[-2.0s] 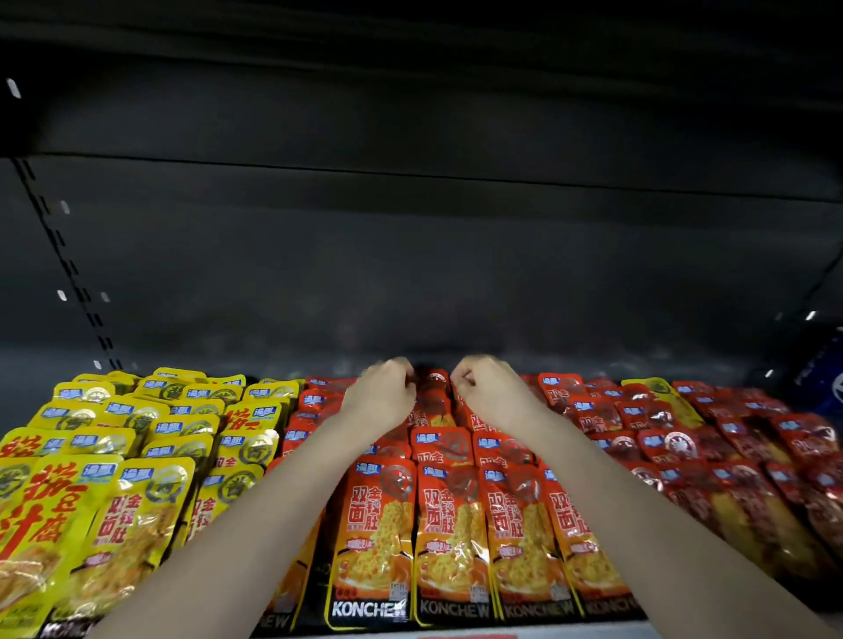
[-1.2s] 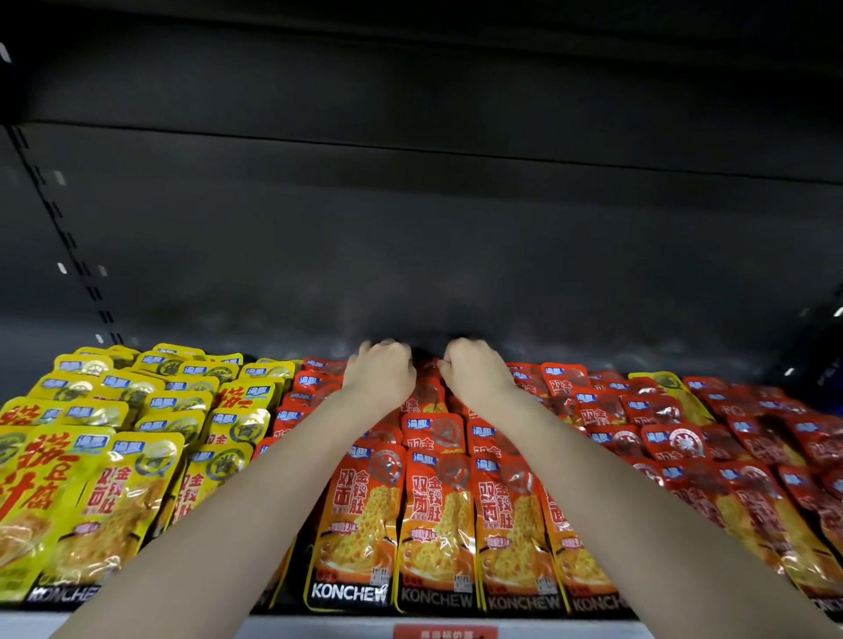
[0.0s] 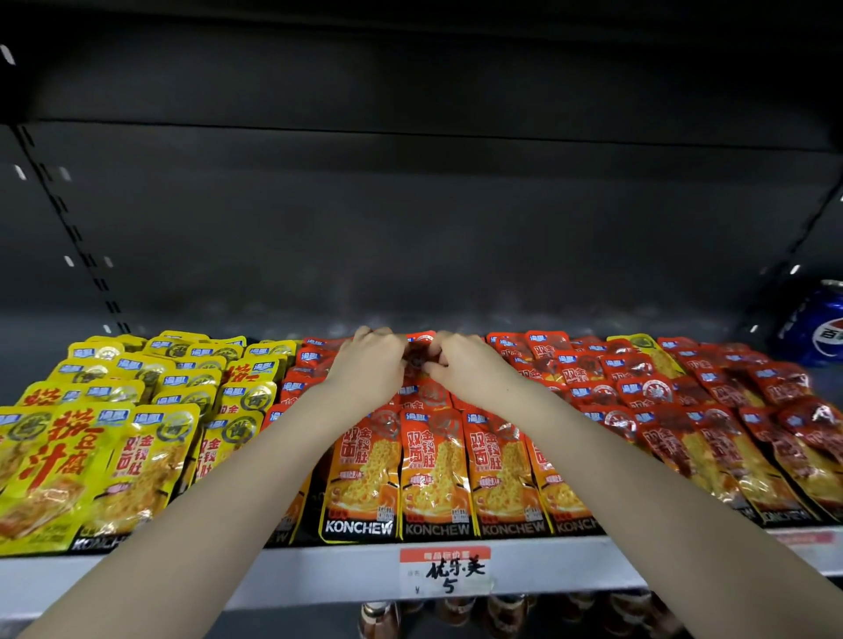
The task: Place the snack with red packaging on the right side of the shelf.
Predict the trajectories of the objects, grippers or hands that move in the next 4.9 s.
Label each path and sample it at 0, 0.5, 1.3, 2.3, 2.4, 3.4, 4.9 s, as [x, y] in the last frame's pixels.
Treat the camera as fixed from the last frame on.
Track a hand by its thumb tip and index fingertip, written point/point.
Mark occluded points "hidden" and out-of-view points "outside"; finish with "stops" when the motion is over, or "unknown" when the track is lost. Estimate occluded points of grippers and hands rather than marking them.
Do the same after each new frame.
left hand: [396, 354]/[400, 349] [402, 350]/[415, 340] [394, 355]/[404, 343] [475, 389]/[472, 363] [473, 385]/[472, 363] [457, 351]/[460, 345] [470, 379]/[467, 371]
right hand: [425, 361]/[431, 357] [417, 360]/[424, 343] [454, 352]/[446, 353] [513, 400]/[503, 382] [512, 391]/[500, 376] [498, 346]/[487, 348] [510, 385]/[505, 391]

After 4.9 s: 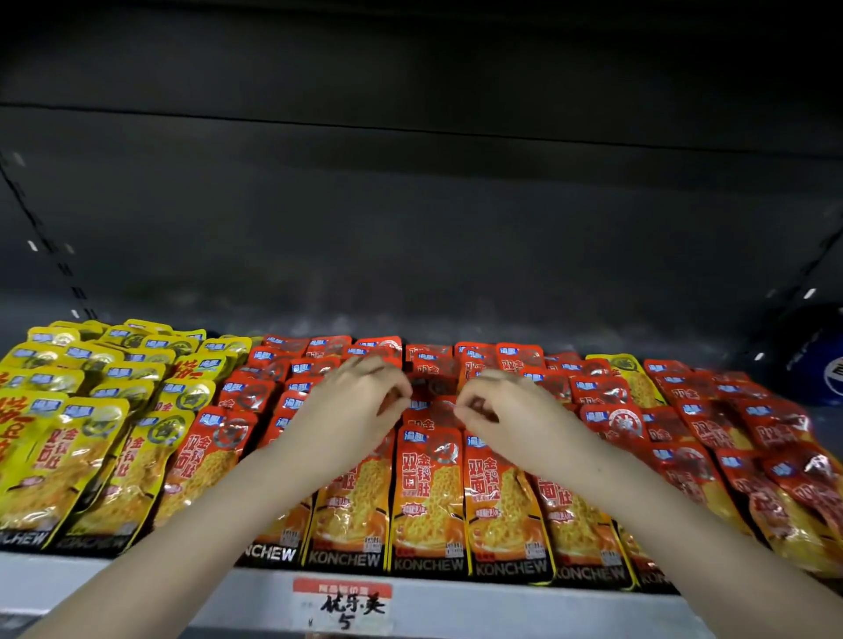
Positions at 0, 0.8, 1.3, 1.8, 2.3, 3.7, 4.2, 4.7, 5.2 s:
left hand: [411, 394]/[413, 385] [506, 435]/[497, 389] [511, 406]/[500, 381] [491, 402]/[481, 394] [491, 387]/[477, 355] [463, 360]/[464, 347] [467, 353]/[471, 349] [451, 356]/[460, 347] [493, 337]/[504, 335]
right hand: [454, 404]/[451, 409] [501, 431]/[498, 418] [523, 407]/[514, 395] [505, 410]/[507, 394] [519, 398]/[515, 388] [502, 373]/[496, 362] [491, 359]/[492, 359] [475, 359]/[476, 353] [555, 330]/[543, 332]

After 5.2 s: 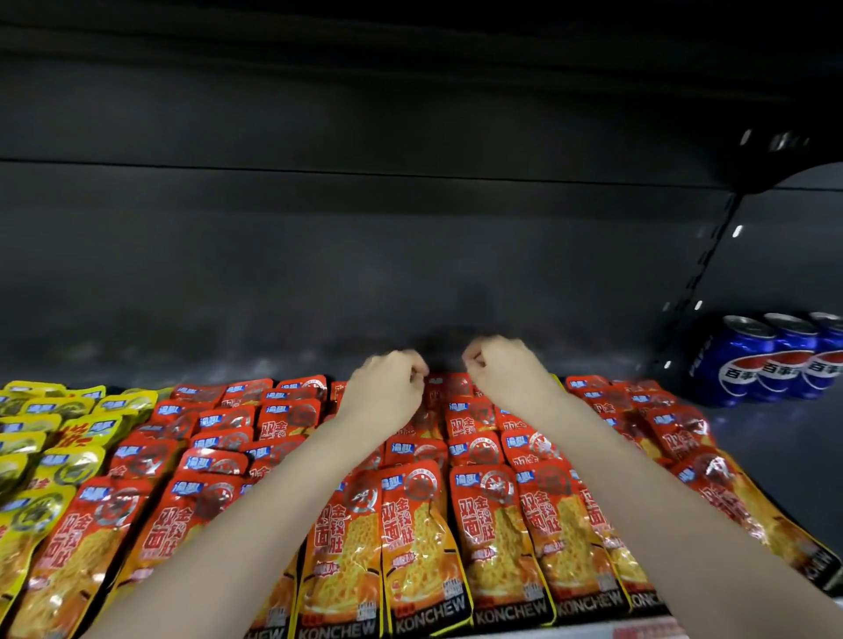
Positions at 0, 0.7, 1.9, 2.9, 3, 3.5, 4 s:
left hand: [414, 370]/[426, 367] [436, 384]/[438, 369] [440, 390]/[444, 375] [439, 386]/[447, 370] [444, 389]/[453, 372] [464, 432]/[454, 416] [461, 421]/[453, 406]
right hand: [474, 358]/[465, 360] [470, 392]/[477, 402] [473, 388]/[475, 389] [482, 378]/[477, 377] [493, 376]/[486, 378] [474, 438]/[483, 422] [482, 411]/[486, 422]

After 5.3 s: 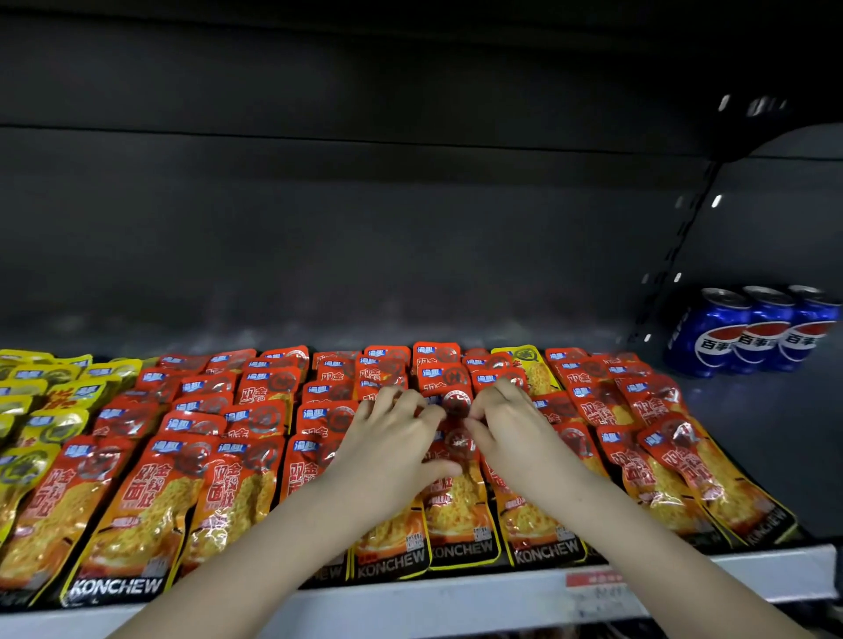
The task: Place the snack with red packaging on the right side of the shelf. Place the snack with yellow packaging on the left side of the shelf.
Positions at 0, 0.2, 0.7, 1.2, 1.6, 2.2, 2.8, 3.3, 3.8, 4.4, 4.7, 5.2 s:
small yellow KONCHEW snack packet: [531, 369] [531, 369] [531, 369] [531, 369] [531, 369] [535, 358] [517, 314] [366, 364] [147, 388] [1, 402] outside outside
left hand: [466, 456]/[448, 392] [475, 437]/[465, 381] [550, 534]/[531, 424] [566, 434]/[540, 384] [524, 355]/[509, 347] [512, 335]/[501, 314] [503, 293]/[506, 290] [345, 340]/[360, 341] [125, 359]/[145, 362] outside outside outside
right hand: [466, 414]/[469, 418] [490, 403]/[486, 404] [524, 489]/[518, 412] [579, 388]/[567, 384] [545, 358]/[564, 377] [541, 341]/[557, 362] [536, 297]/[527, 298] [388, 343]/[372, 347] [184, 360]/[160, 363] [45, 370]/[26, 373] [14, 354]/[1, 356] [6, 342]/[13, 343]

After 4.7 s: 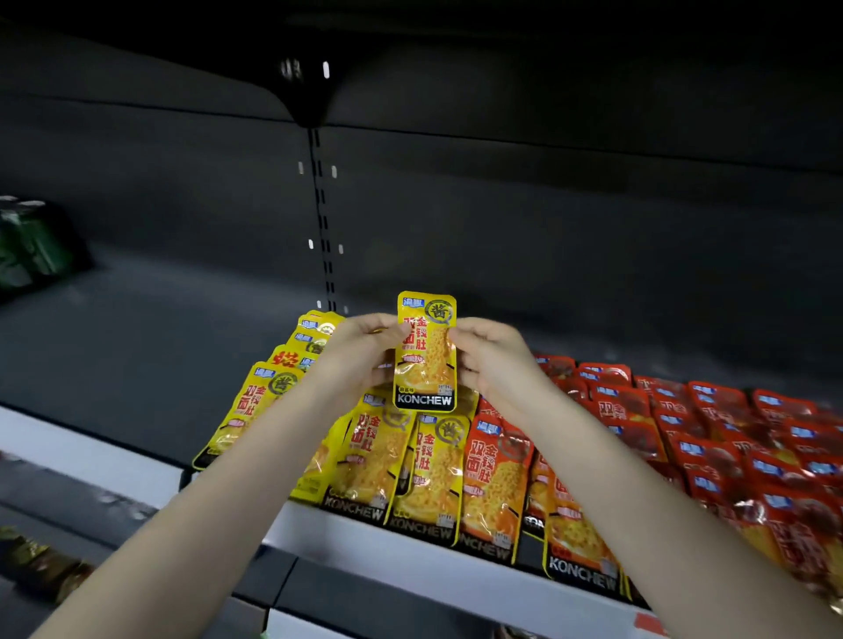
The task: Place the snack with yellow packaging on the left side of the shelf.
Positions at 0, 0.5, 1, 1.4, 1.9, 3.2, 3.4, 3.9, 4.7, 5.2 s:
small yellow KONCHEW snack packet: [425, 350] [404, 335] [400, 359] [402, 374] [403, 375] [389, 377] stops
left hand: [411, 326]/[416, 330] [391, 313]/[391, 318] [390, 352]/[398, 319] [388, 377]/[398, 354] [393, 395]/[398, 374] [398, 345]/[407, 351] [402, 343]/[405, 346] [392, 327]/[403, 331] [403, 325]/[413, 333] [394, 322]/[410, 335]
right hand: [447, 333]/[433, 332] [424, 319]/[418, 319] [414, 353]/[420, 324] [413, 379]/[422, 350] [409, 396]/[415, 400] [422, 349]/[423, 360] [423, 345]/[425, 357] [440, 337]/[430, 349] [437, 332]/[436, 347] [434, 336]/[431, 344]

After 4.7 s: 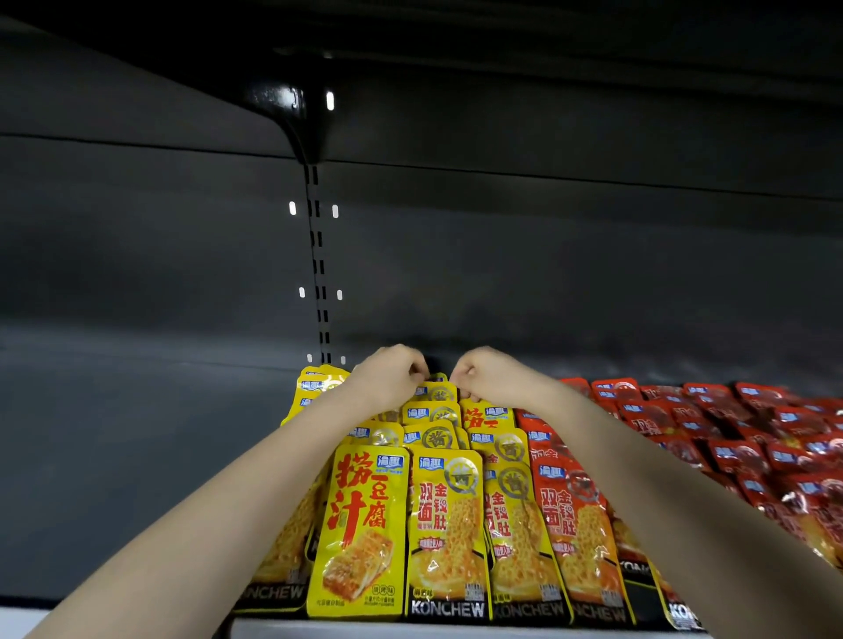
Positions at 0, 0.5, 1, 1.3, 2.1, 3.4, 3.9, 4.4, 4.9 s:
left hand: [419, 370]/[427, 377] [406, 367]/[423, 378] [428, 354]/[444, 358] [460, 377]/[466, 375] [478, 396]/[470, 391] [478, 378]/[479, 373] [482, 411]/[471, 394] [497, 414]/[482, 402] [486, 429]/[477, 414]
right hand: [457, 373]/[455, 389] [452, 376]/[447, 386] [481, 353]/[476, 360] [509, 373]/[497, 382] [490, 403]/[501, 404] [508, 374]/[507, 379] [497, 398]/[511, 392] [507, 402]/[515, 396] [509, 433]/[520, 417]

